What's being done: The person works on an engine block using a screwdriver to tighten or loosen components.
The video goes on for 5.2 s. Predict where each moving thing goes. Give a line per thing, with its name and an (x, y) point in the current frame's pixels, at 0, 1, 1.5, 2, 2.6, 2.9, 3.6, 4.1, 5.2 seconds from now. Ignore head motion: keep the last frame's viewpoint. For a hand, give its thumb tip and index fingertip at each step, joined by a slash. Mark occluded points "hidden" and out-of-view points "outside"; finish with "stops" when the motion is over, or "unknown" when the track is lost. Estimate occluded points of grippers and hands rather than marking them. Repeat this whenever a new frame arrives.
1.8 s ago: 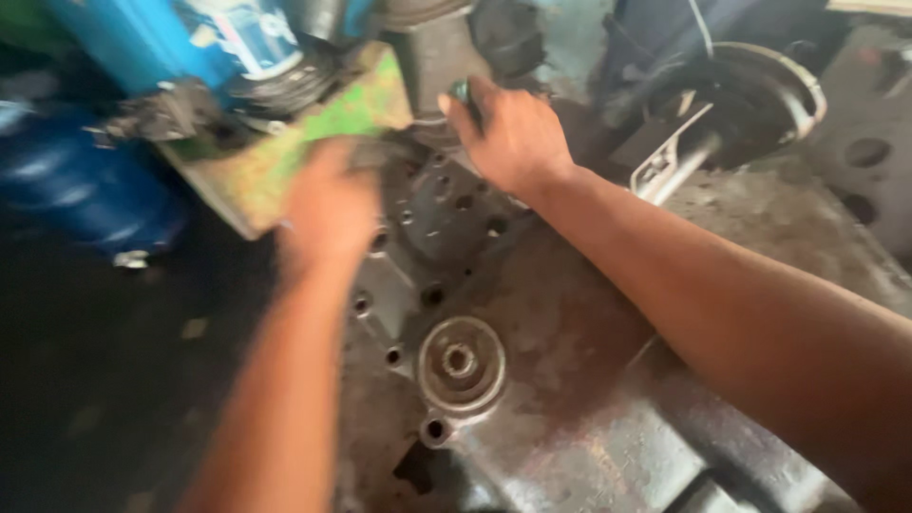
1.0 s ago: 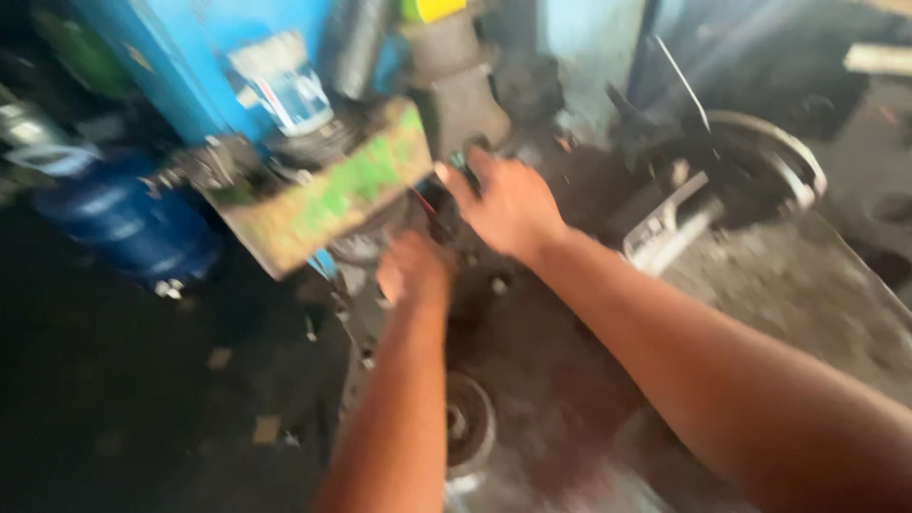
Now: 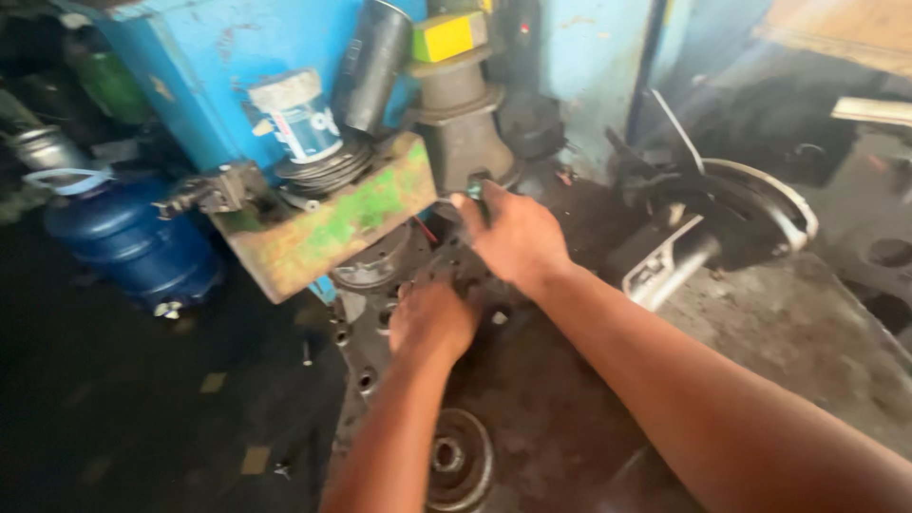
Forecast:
green-handled screwdriver: (477, 198) (472, 200) (468, 231) (468, 226) (464, 236) (468, 238) (477, 241) stops
left hand: (481, 294)/(445, 275) (475, 284)/(468, 270) (425, 286)/(421, 281) (445, 296)/(433, 279) (448, 294)/(438, 283) (454, 292)/(435, 284) (459, 294)/(440, 286) (454, 292)/(434, 279) (439, 293)/(430, 284)
right hand: (460, 204)/(482, 192) (453, 204)/(466, 212) (449, 213)/(462, 226) (456, 217)/(462, 219) (456, 236)/(456, 236) (459, 228)/(459, 230) (452, 254)/(467, 257) (461, 248)/(483, 255) (461, 246)/(476, 266)

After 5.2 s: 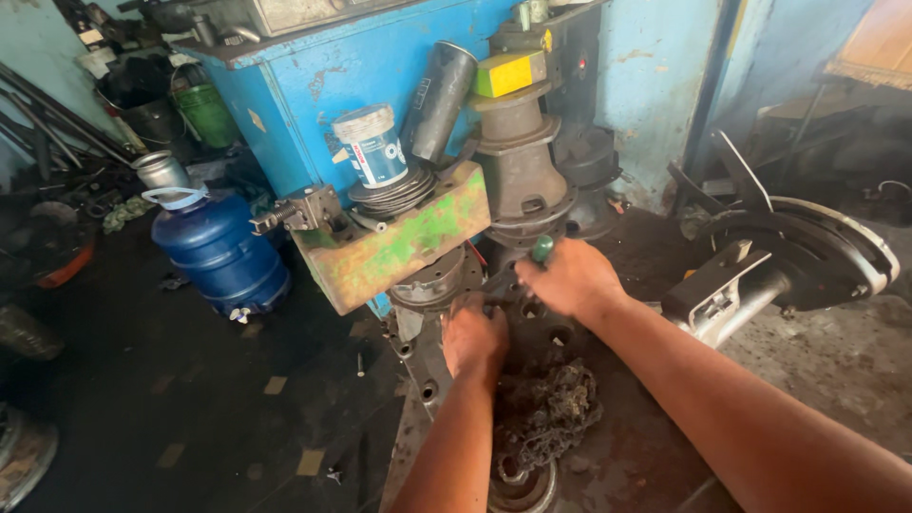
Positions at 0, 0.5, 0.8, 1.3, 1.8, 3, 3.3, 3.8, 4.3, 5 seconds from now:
green-handled screwdriver: (539, 256) (573, 230) (570, 230) (569, 227) (565, 234) (561, 227) (557, 242) (554, 244) stops
dark greasy rag: (550, 413) (556, 429) (503, 256) (521, 300) (471, 281) (508, 292) (512, 292) (509, 285) (522, 291) (519, 285)
left hand: (496, 309)/(488, 300) (556, 411)/(537, 386) (505, 261)/(493, 234) (534, 302)/(521, 287) (483, 304)/(462, 287) (521, 297)/(511, 276) (526, 300)/(519, 284) (520, 295)/(509, 278) (532, 288)/(514, 272) (529, 287)/(518, 274)
right hand: (522, 266)/(534, 285) (551, 219)/(566, 217) (549, 221)/(562, 222) (548, 220)/(561, 217) (544, 228)/(554, 224) (539, 232)/(557, 251) (536, 252)/(560, 263) (533, 255)/(538, 268) (534, 253)/(535, 261) (532, 248)/(550, 264)

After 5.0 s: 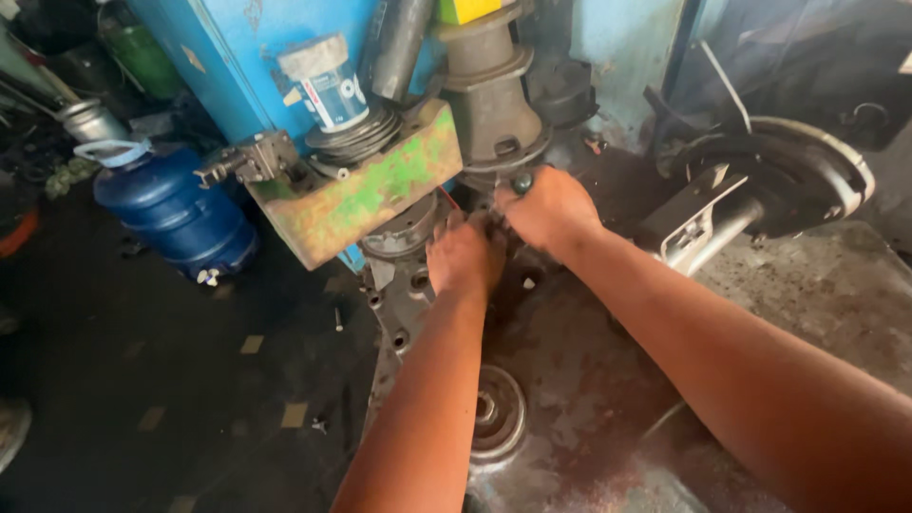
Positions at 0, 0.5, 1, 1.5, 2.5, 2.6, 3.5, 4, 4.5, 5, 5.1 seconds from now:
green-handled screwdriver: (519, 187) (529, 192) (516, 186) (521, 180) (554, 147) (557, 156) (482, 219) (473, 231) (471, 232) (476, 225) (472, 222)
dark greasy rag: (492, 231) (490, 229) (479, 222) (475, 251) (466, 309) (466, 311) (411, 325) (381, 332) stops
left hand: (500, 230)/(490, 218) (501, 233)/(482, 215) (500, 229)/(462, 209) (498, 236)/(471, 225) (443, 311)/(435, 304) (461, 310)/(450, 292) (421, 279)/(403, 269) (431, 278)/(426, 263) (429, 280)/(424, 264) (435, 270)/(421, 263) (435, 271)/(425, 264)
right hand: (502, 188)/(522, 204) (511, 172)/(503, 194) (494, 189)/(510, 193) (498, 178)/(524, 196) (525, 115)/(523, 142) (523, 124)/(527, 152) (450, 201)/(476, 233) (459, 225)/(464, 240) (458, 228)/(465, 246) (453, 233)/(466, 241) (443, 220)/(463, 218)

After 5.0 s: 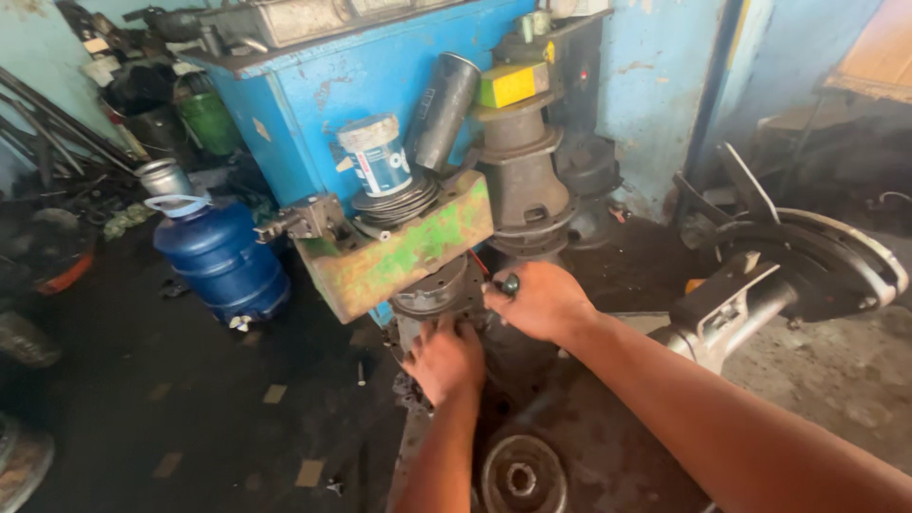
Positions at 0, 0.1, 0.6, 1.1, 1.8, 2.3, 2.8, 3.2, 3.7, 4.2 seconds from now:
right hand: (485, 293)/(495, 300) (477, 281)/(494, 278) (486, 288)/(502, 296) (484, 282)/(492, 282) (482, 291)/(493, 297) (481, 289)/(492, 293) (486, 286)/(495, 293) (480, 290)/(493, 294) (482, 292)/(491, 285) (473, 291)/(482, 289)

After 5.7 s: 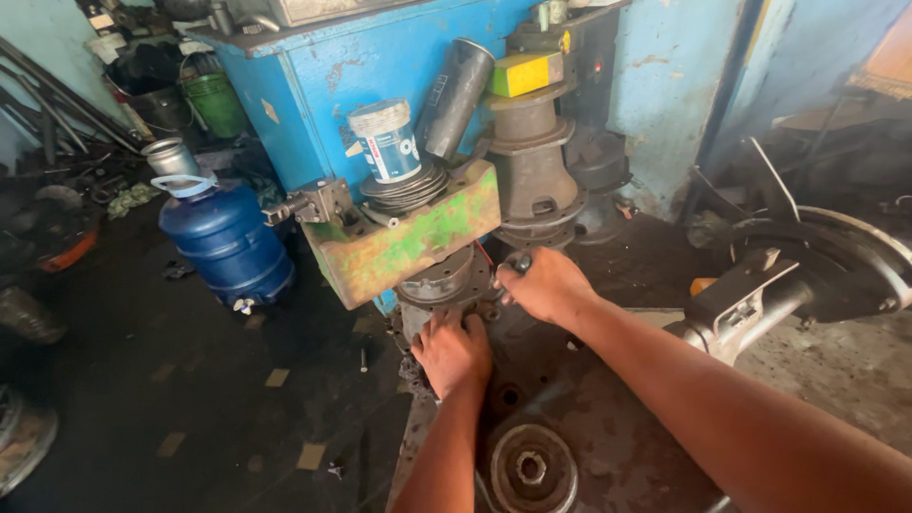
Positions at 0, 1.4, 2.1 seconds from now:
left hand: (469, 317)/(461, 310) (451, 320)/(438, 312) (458, 320)/(446, 307)

